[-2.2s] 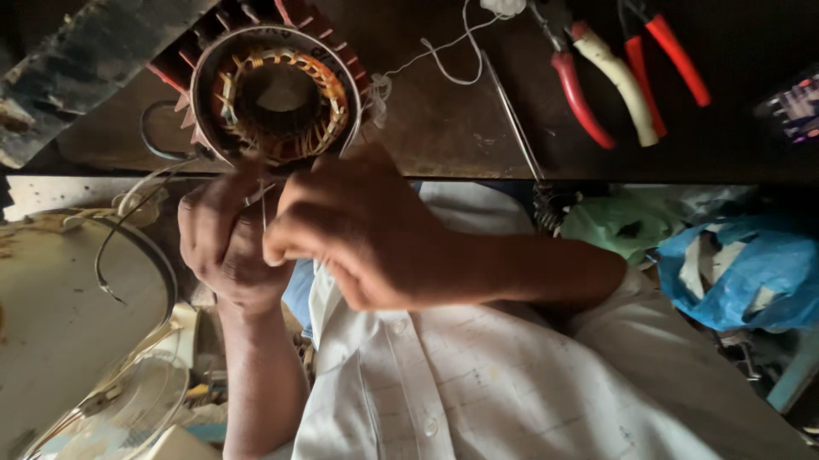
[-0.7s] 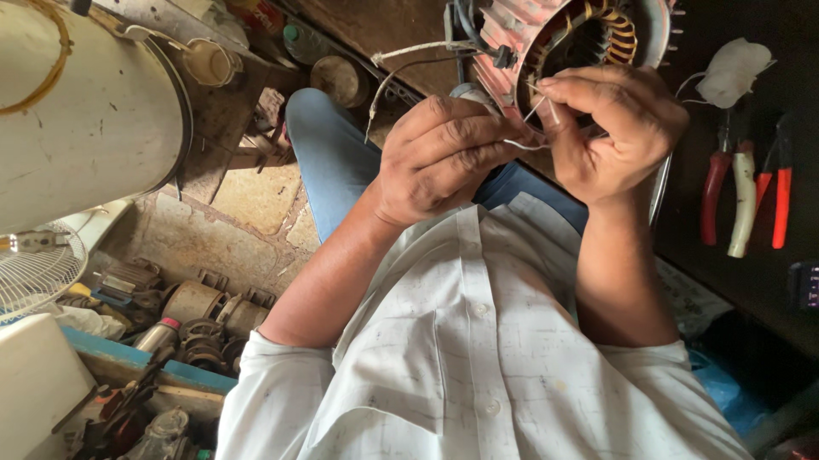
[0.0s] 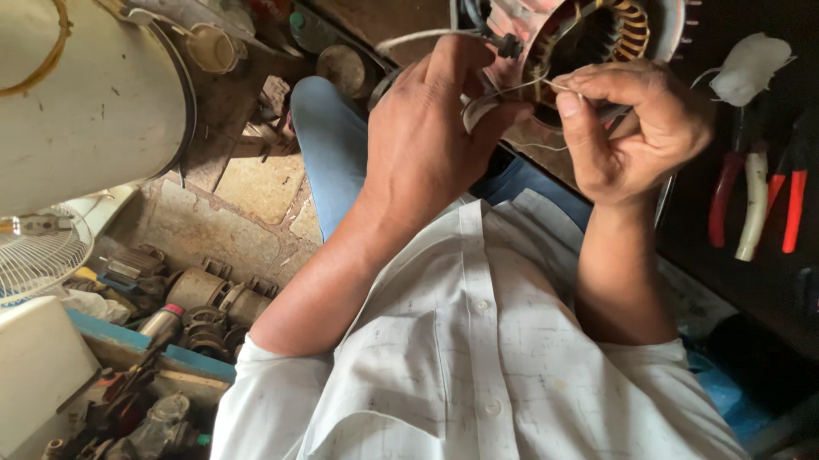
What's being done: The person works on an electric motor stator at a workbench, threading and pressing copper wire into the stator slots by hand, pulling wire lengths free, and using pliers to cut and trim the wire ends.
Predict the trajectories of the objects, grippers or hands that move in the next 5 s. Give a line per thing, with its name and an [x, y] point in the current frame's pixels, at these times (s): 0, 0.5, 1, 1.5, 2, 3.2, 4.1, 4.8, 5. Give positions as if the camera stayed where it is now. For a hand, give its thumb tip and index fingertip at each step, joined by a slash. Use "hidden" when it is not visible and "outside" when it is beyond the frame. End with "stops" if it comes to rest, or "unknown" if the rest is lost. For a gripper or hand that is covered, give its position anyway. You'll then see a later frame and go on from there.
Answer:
thin white lead wire: [514, 89] [527, 82] [530, 88] [541, 96] [535, 88] [547, 72] [497, 91] hidden hidden
left hand: [525, 105]/[491, 51] [530, 126]/[496, 90] [518, 106]/[508, 96] [532, 79]/[536, 68] [517, 73]/[507, 75] [497, 69]/[497, 59] [479, 78]/[472, 73] [504, 85]/[506, 55] [494, 104]/[510, 73]
right hand: [574, 83]/[587, 81] [572, 79]/[587, 77] [584, 82]/[589, 84] [562, 107]/[562, 107] [556, 98]/[561, 102] [586, 78]/[598, 75] [536, 50]/[536, 79] [528, 79]/[531, 81] [525, 89]/[533, 93]

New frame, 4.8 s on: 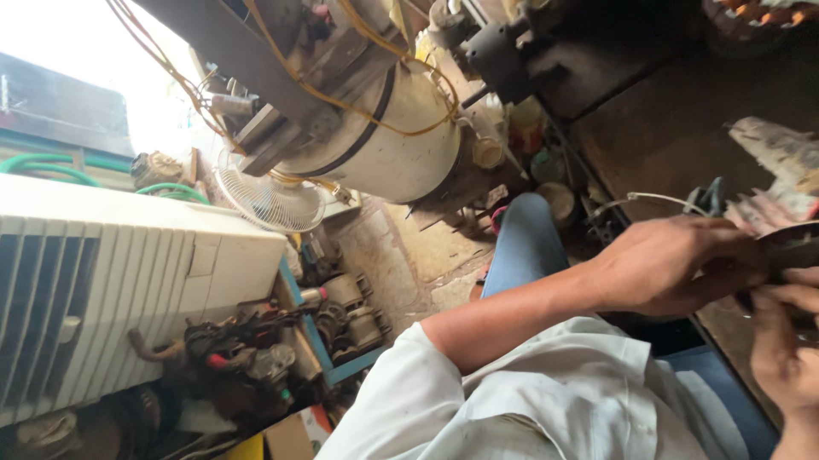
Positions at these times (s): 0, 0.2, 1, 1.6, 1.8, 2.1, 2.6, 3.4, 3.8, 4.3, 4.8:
flat metal scraper blade: outside outside outside outside outside outside outside [744, 413] outside outside outside
left hand: [745, 283]/[757, 262] [728, 292]/[758, 276] [692, 300]/[726, 297] [691, 321]/[682, 294] [642, 307]/[630, 305] [663, 337]/[650, 365] [721, 368]/[688, 393] [731, 373]/[704, 398] [704, 405]/[681, 413] [673, 322]/[725, 308] [683, 304]/[740, 287]
right hand: [769, 294]/[771, 297] [765, 298]/[773, 304] [749, 310]/[763, 300] [740, 308]/[753, 298] [759, 356]/[777, 353] outside outside [768, 440]/[799, 443] outside outside [714, 318]/[729, 324]

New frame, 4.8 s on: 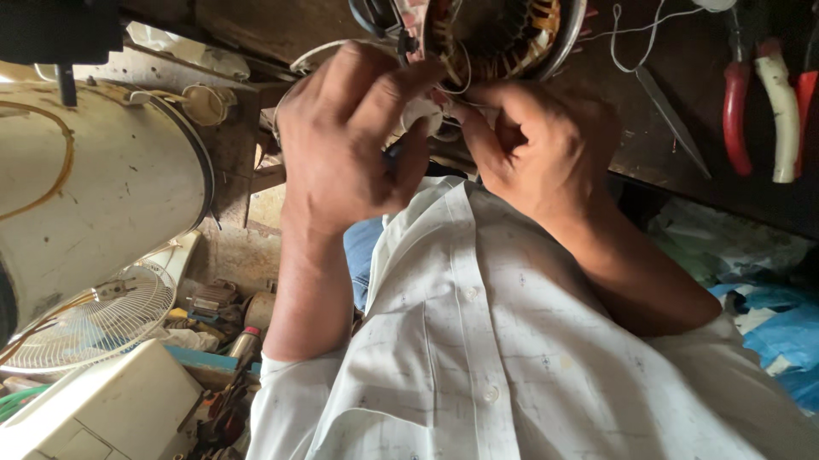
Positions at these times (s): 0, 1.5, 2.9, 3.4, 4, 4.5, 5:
thin white lead wire: [457, 89] hidden [446, 75] [434, 61] [438, 76] hidden hidden
left hand: [421, 127]/[437, 71] [430, 95]/[419, 88] [427, 85]/[420, 72] [421, 93]/[406, 81] [416, 95]/[424, 90] [406, 102]/[418, 86] [396, 85]/[427, 68]
right hand: [463, 109]/[477, 103] [445, 89]/[458, 78] [487, 71]/[481, 72] [479, 73]/[502, 47] [460, 57]/[470, 64] [473, 76]/[479, 76] [491, 72]/[504, 74]

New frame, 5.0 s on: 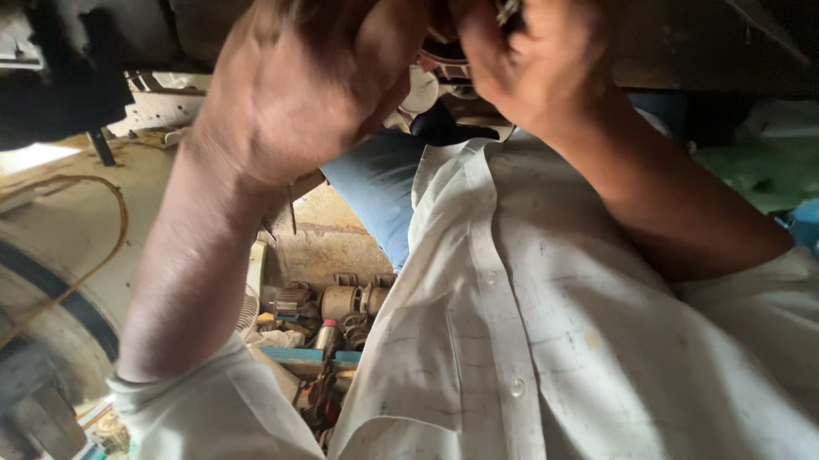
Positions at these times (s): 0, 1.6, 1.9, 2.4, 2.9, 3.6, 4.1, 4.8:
left hand: [374, 53]/[402, 20] [411, 34]/outside [388, 26]/[386, 4] [362, 17]/outside [385, 25]/outside [353, 56]/[347, 65] [370, 64]/[371, 68] [410, 88]/[407, 56]
right hand: outside outside [450, 15]/[462, 3] outside/[442, 17] outside/[434, 15] outside/[439, 11] outside/[443, 6] outside

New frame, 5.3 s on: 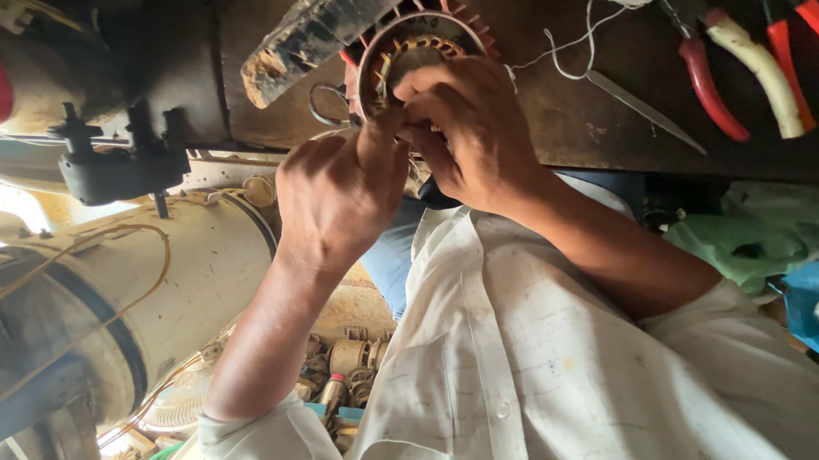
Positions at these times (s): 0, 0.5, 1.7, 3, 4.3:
left hand: [403, 141]/[394, 105] [395, 132]/[401, 118] [380, 132]/[380, 132] [388, 122]/[384, 117] [389, 114]/[404, 108]
right hand: [409, 127]/[410, 120] [413, 139]/[423, 128] [401, 162]/[405, 151] [434, 168]/[411, 143] [426, 180]/[402, 143]

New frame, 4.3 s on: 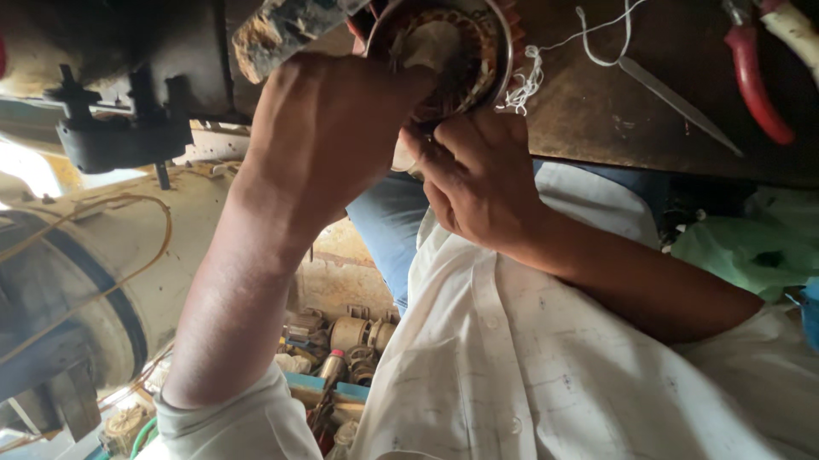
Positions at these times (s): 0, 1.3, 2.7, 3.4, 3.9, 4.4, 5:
left hand: [389, 101]/[406, 95] [375, 94]/[377, 83] unknown
right hand: [427, 173]/[402, 133] [404, 147]/[390, 141] unknown

